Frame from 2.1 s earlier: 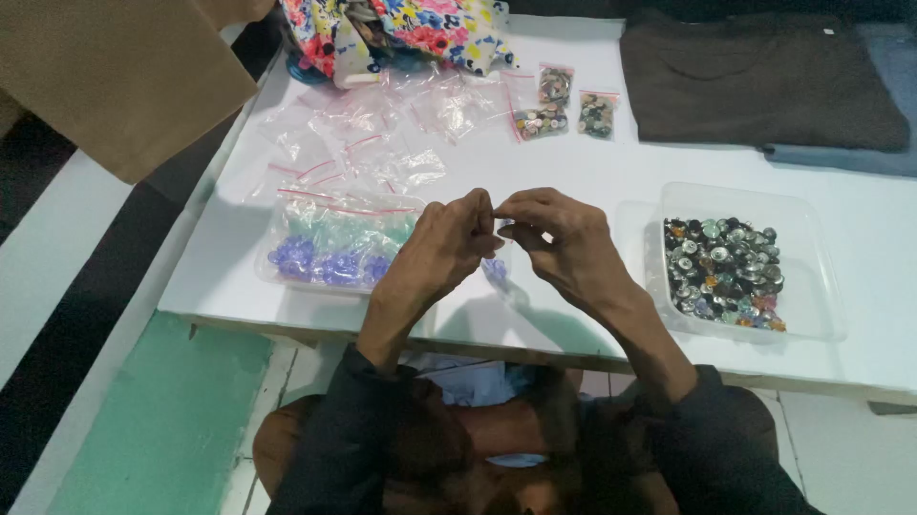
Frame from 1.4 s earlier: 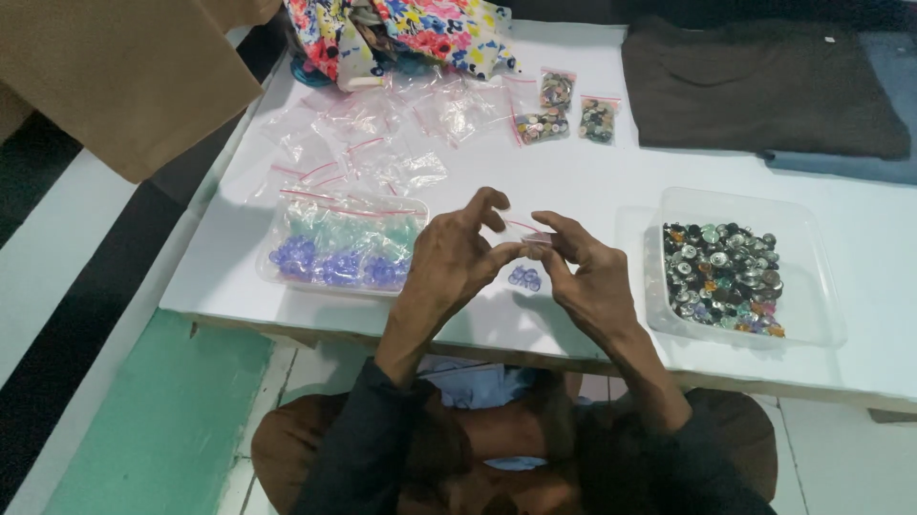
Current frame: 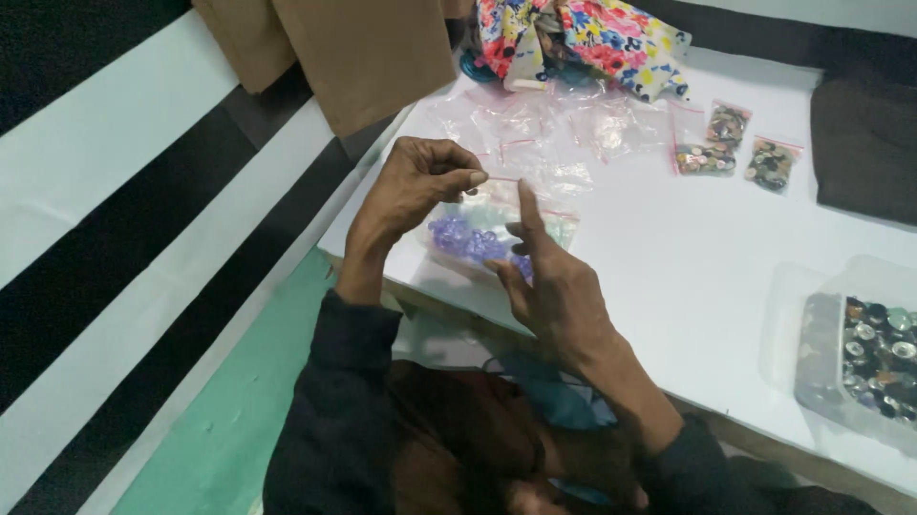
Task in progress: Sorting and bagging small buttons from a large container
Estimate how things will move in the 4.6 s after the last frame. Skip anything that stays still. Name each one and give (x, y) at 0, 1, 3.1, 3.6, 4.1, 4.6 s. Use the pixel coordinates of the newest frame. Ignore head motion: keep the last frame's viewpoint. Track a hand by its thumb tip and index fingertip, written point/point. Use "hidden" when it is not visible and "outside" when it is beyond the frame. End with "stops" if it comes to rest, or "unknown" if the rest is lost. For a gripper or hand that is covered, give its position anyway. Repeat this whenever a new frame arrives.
right hand: (494, 260)/(528, 182) (441, 297)/(458, 225) outside (897, 387)/(877, 360) (855, 371)/(834, 356) (864, 388)/(847, 374)

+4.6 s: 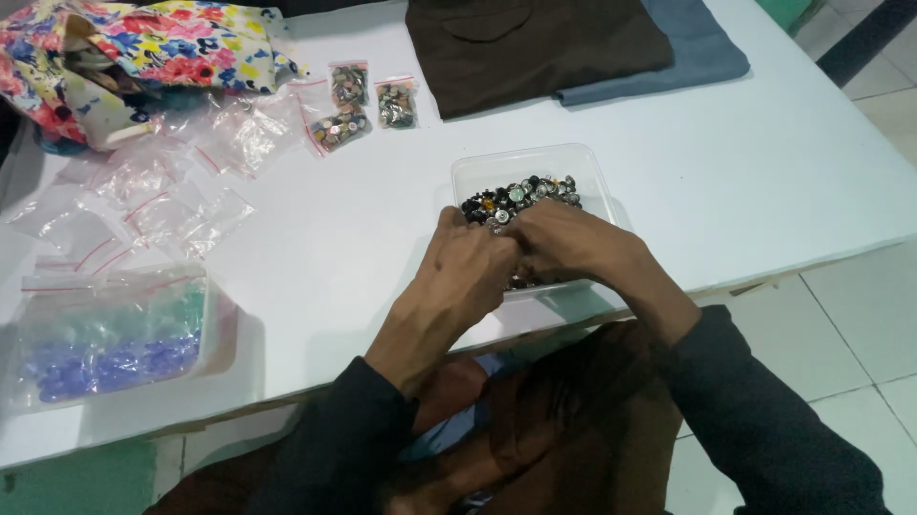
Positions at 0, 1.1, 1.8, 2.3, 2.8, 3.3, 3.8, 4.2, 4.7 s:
left hand: (495, 265)/(498, 266) (503, 257)/(501, 256) (507, 257)/(510, 255) (507, 270)/(507, 273) (513, 257)/(512, 256) (509, 265)/(509, 250) (498, 257)/(507, 225) (500, 259)/(515, 249) (501, 233)/(506, 239)
right hand: (525, 262)/(515, 257) (533, 275)/(539, 258) (520, 237)/(516, 245) (541, 268)/(535, 253) (515, 264)/(517, 256) (514, 216)/(501, 215) (521, 206)/(511, 189) (521, 210)/(514, 194) (531, 204)/(522, 189)

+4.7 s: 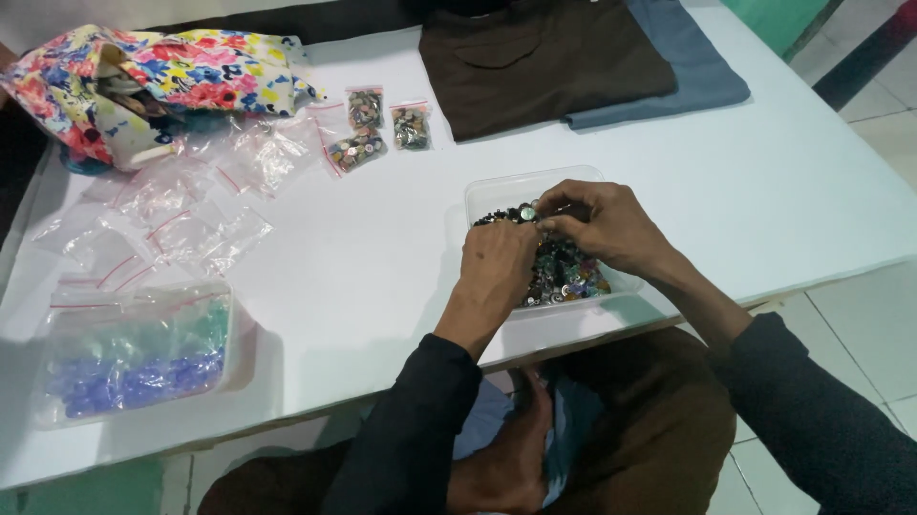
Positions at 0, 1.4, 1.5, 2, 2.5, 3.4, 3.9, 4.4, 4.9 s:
left hand: (514, 252)/(519, 258) (524, 244)/(536, 228) (529, 242)/(532, 224) (530, 231)/(534, 216) (516, 219)/(531, 199) (362, 282)/(361, 270) (364, 285)/(356, 262) (364, 287)/(354, 259) (366, 274)/(360, 247)
right hand: (546, 225)/(537, 211) (549, 218)/(543, 207) (548, 217)/(544, 206) (543, 215)/(542, 206) (549, 216)/(546, 190) (379, 275)/(378, 266) (375, 276)/(370, 258) (372, 279)/(372, 252) (387, 277)/(368, 251)

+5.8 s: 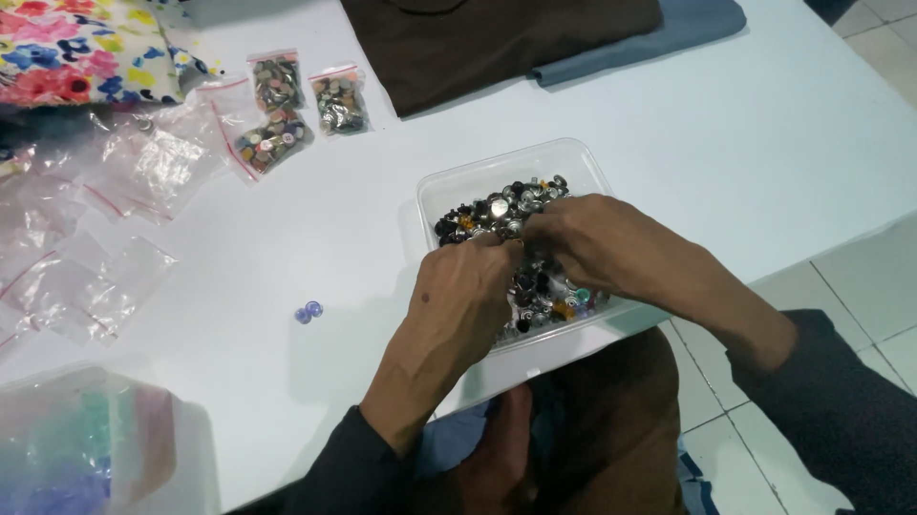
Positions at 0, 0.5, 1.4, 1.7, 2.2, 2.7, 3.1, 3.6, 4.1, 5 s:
left hand: (488, 288)/(512, 268) (496, 266)/(514, 241) (490, 286)/(511, 231) (492, 273)/(518, 234) (509, 267)/(516, 257) (517, 292)/(515, 273) (528, 277)/(528, 235) (529, 284)/(529, 240) (526, 284)/(529, 240) (483, 268)/(507, 203)
right hand: (550, 251)/(526, 236) (570, 278)/(543, 273) (553, 274)/(541, 265) (580, 287)/(576, 279) (571, 274)/(563, 264) (559, 291)/(557, 280) (551, 261)/(535, 248) (557, 264)/(533, 245) (558, 244)/(534, 221) (553, 282)/(534, 277)

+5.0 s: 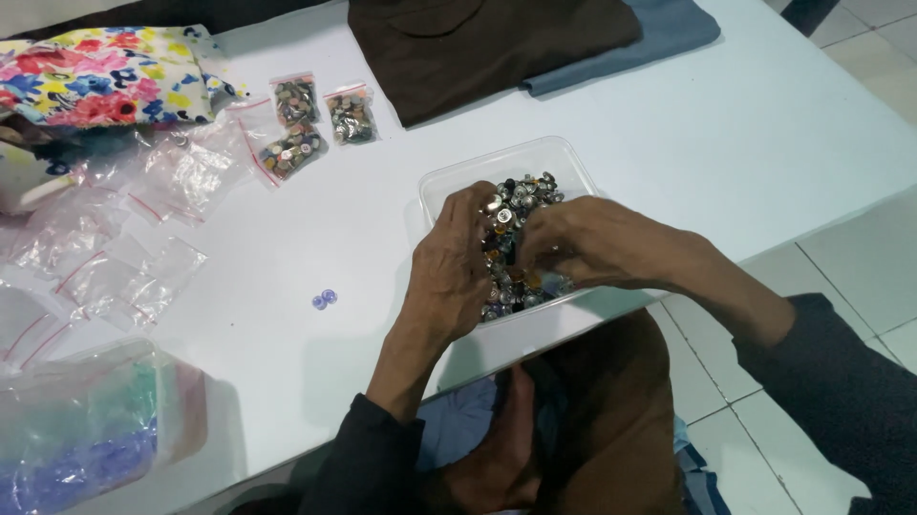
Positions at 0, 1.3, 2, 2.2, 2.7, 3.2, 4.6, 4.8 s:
left hand: (476, 250)/(495, 192) (498, 262)/(496, 266) (456, 244)/(466, 239) (455, 256)/(467, 252) (472, 294)/(485, 316) (455, 253)/(497, 234) (470, 253)/(484, 251) (478, 232)/(497, 236)
right hand: (540, 263)/(524, 260) (552, 260)/(545, 251) (493, 307)/(507, 297) (515, 292)/(520, 283) (563, 289)/(540, 303) (566, 219)/(520, 215) (524, 223)/(500, 209) (529, 220)/(507, 204)

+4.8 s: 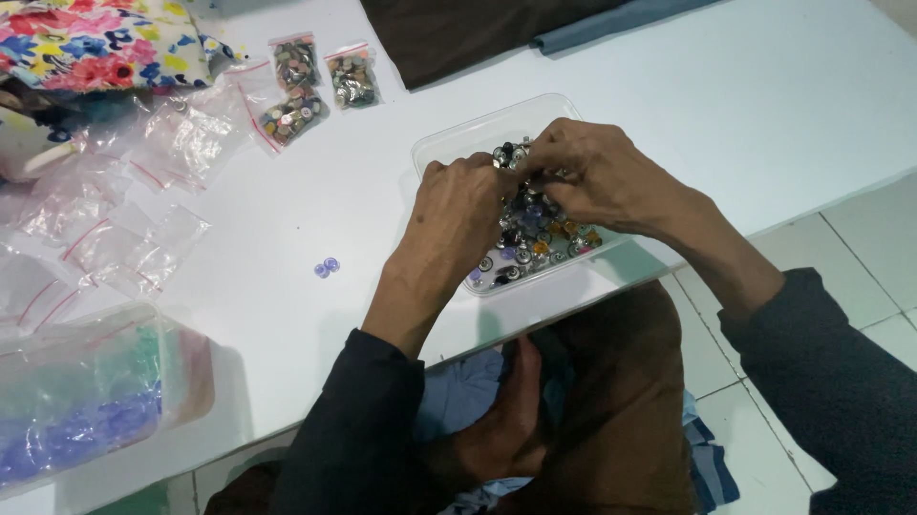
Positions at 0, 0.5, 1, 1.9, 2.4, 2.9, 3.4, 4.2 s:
left hand: (484, 198)/(505, 202) (487, 192)/(497, 198) (499, 200)/(512, 184) (507, 181)/(513, 154) (500, 164)/(513, 145) (485, 154)/(489, 135) (471, 147)/(468, 127) (461, 148)/(456, 134)
right hand: (538, 185)/(515, 167) (549, 213)/(534, 198) (532, 192)/(520, 190) (531, 180)/(514, 154) (534, 172)/(521, 155) (529, 218)/(516, 194) (508, 178)/(500, 172) (503, 185)/(493, 169)

